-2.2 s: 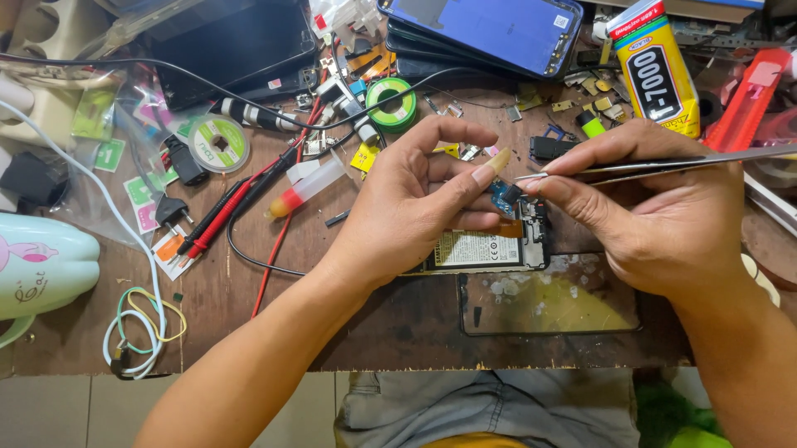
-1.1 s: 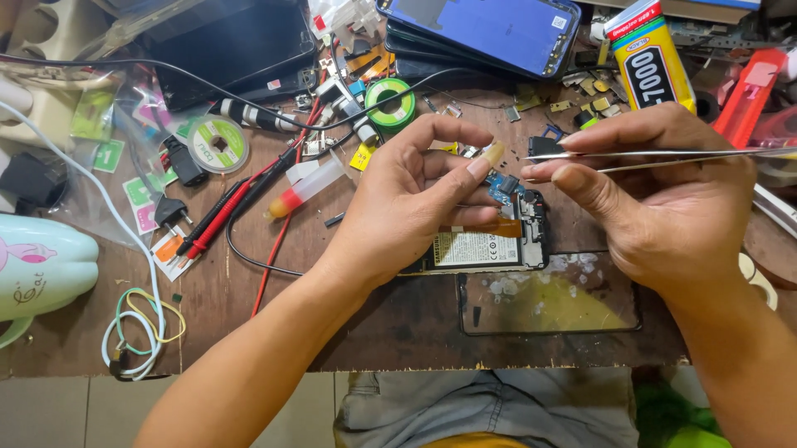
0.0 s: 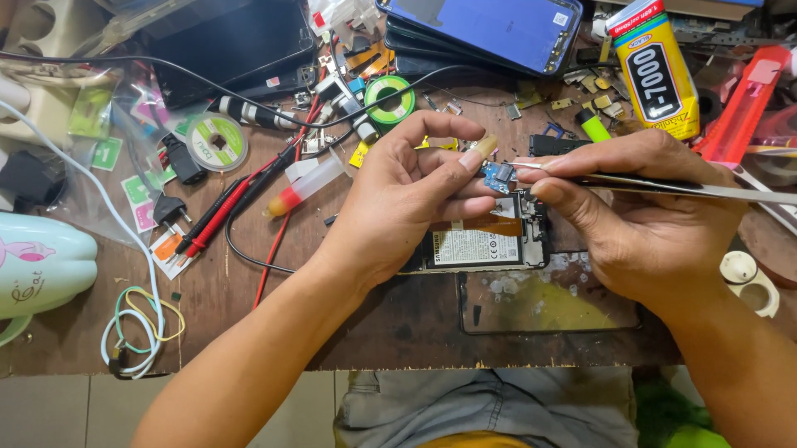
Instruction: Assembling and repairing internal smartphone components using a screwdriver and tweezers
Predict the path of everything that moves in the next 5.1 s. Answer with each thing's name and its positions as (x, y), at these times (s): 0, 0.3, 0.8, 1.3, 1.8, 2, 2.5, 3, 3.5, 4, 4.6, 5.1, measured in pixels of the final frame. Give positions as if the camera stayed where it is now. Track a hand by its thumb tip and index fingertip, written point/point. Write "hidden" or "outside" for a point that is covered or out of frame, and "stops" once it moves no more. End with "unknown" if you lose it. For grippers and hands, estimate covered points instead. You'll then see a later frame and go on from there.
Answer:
metal tweezers: (660, 185) (660, 184) (658, 184) (661, 176) (652, 176) (651, 176) (652, 171) (658, 161) (652, 160) (651, 154) (661, 171) (651, 159)
small blue circuit board: (497, 177) (498, 178) (498, 178) (499, 178) (506, 188) (506, 189) (507, 190) (511, 198) (512, 202) (512, 203) (490, 201) (495, 208)
left hand: (483, 149)/(476, 140) (484, 150)/(477, 141) (483, 150)/(476, 141) (485, 147)/(477, 140) (489, 163)/(490, 150) (490, 162)/(488, 151) (490, 162)/(490, 150) (492, 165)/(495, 146) (494, 171)/(501, 149) (494, 170)/(502, 146) (494, 154)/(482, 133) (498, 164)/(488, 136)
right hand: (533, 178)/(555, 168) (534, 181)/(558, 173) (533, 187)/(552, 180) (541, 190)/(561, 176) (544, 170)/(546, 163) (541, 165)/(542, 167) (543, 162)/(544, 164) (559, 159)/(565, 155) (546, 164)/(555, 160) (555, 156)/(558, 157) (564, 169)/(562, 165) (554, 165)/(557, 163)

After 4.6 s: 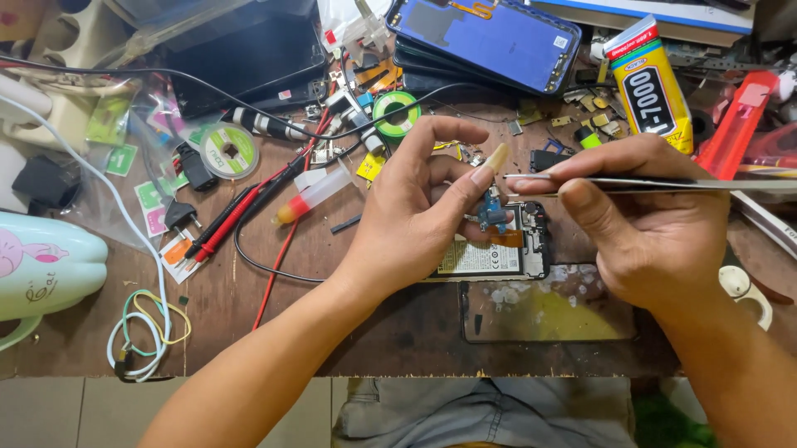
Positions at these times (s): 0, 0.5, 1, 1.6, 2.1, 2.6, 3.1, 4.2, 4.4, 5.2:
metal tweezers: (654, 185) (645, 175) (639, 172) (641, 171) (640, 173) (644, 172) (648, 179) (644, 195) (645, 194) (643, 183)
right hand: (563, 182)/(560, 178) (553, 178)/(556, 176) (553, 173)/(553, 175) (557, 174)/(555, 176) (552, 178)/(554, 181) (560, 176)/(558, 180) (549, 181)/(550, 182) (544, 201)/(540, 190) (545, 200)/(542, 189) (552, 191)/(551, 186)

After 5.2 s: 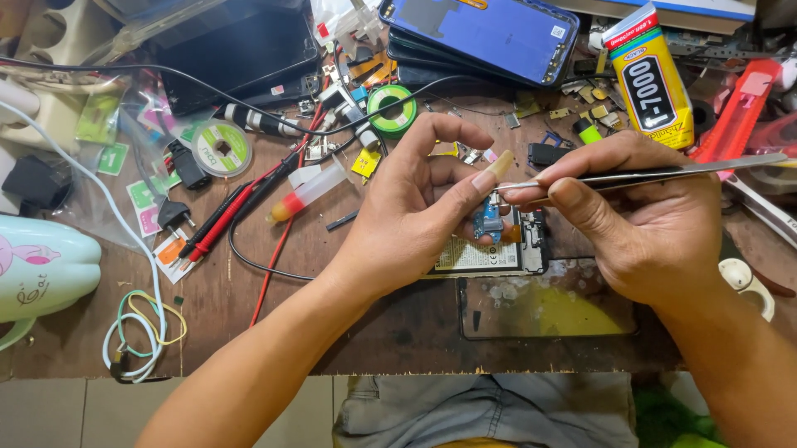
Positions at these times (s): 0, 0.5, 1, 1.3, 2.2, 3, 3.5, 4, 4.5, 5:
metal tweezers: (643, 175) (641, 169) (639, 170) (639, 169) (643, 161) (612, 211) (624, 220) (624, 188) (612, 179) (644, 151)
small blue circuit board: (488, 219) (489, 217) (488, 219) (490, 219) (492, 219) (485, 224) (484, 223) (504, 182) (505, 184) (492, 179)
left hand: (494, 172)/(484, 153) (492, 172)/(483, 154) (493, 174)/(484, 153) (496, 174)/(485, 154) (497, 176)/(487, 153) (501, 181)/(500, 157) (490, 173)/(508, 160) (497, 176)/(515, 166) (493, 164)/(515, 169) (481, 152)/(492, 171)
right hand: (549, 185)/(548, 180) (551, 174)/(547, 174) (549, 178)/(547, 177) (550, 177)/(548, 176) (561, 165)/(556, 167) (508, 210)/(516, 190) (516, 209)/(525, 206) (516, 201)/(528, 193) (516, 207)/(526, 205) (561, 174)/(564, 154)

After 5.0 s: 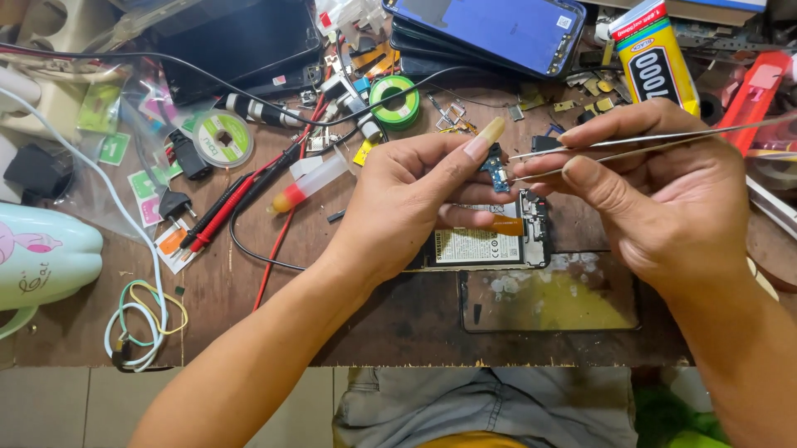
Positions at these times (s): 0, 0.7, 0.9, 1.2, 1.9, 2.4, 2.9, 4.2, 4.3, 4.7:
right hand: (565, 165)/(568, 145) (560, 159)/(567, 152) (554, 165)/(561, 157) stops

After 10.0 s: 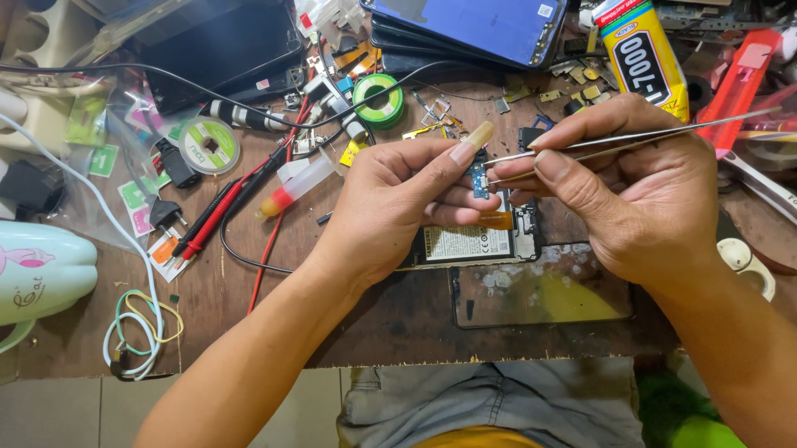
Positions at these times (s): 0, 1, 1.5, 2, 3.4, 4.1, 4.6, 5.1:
metal tweezers: (625, 137) (638, 161) (642, 152) (638, 147) (629, 196) (586, 145) stops
small blue circuit board: (478, 177) (479, 177) (478, 175) (479, 176) (532, 206) (552, 210) (554, 214) (535, 221)
left hand: (469, 150)/(485, 166) (471, 149)/(481, 170) (469, 148)/(485, 162) (471, 148)/(485, 161) (520, 219)/(527, 200) (533, 251)/(549, 235) (506, 289)/(501, 214) (503, 281)/(489, 216)
right hand: (537, 159)/(545, 151) (528, 171)/(533, 162) (535, 163)/(543, 157) (538, 157)/(545, 149) (614, 218)/(634, 180) (551, 223)/(539, 196) (571, 221)/(562, 184) (552, 221)/(538, 188)

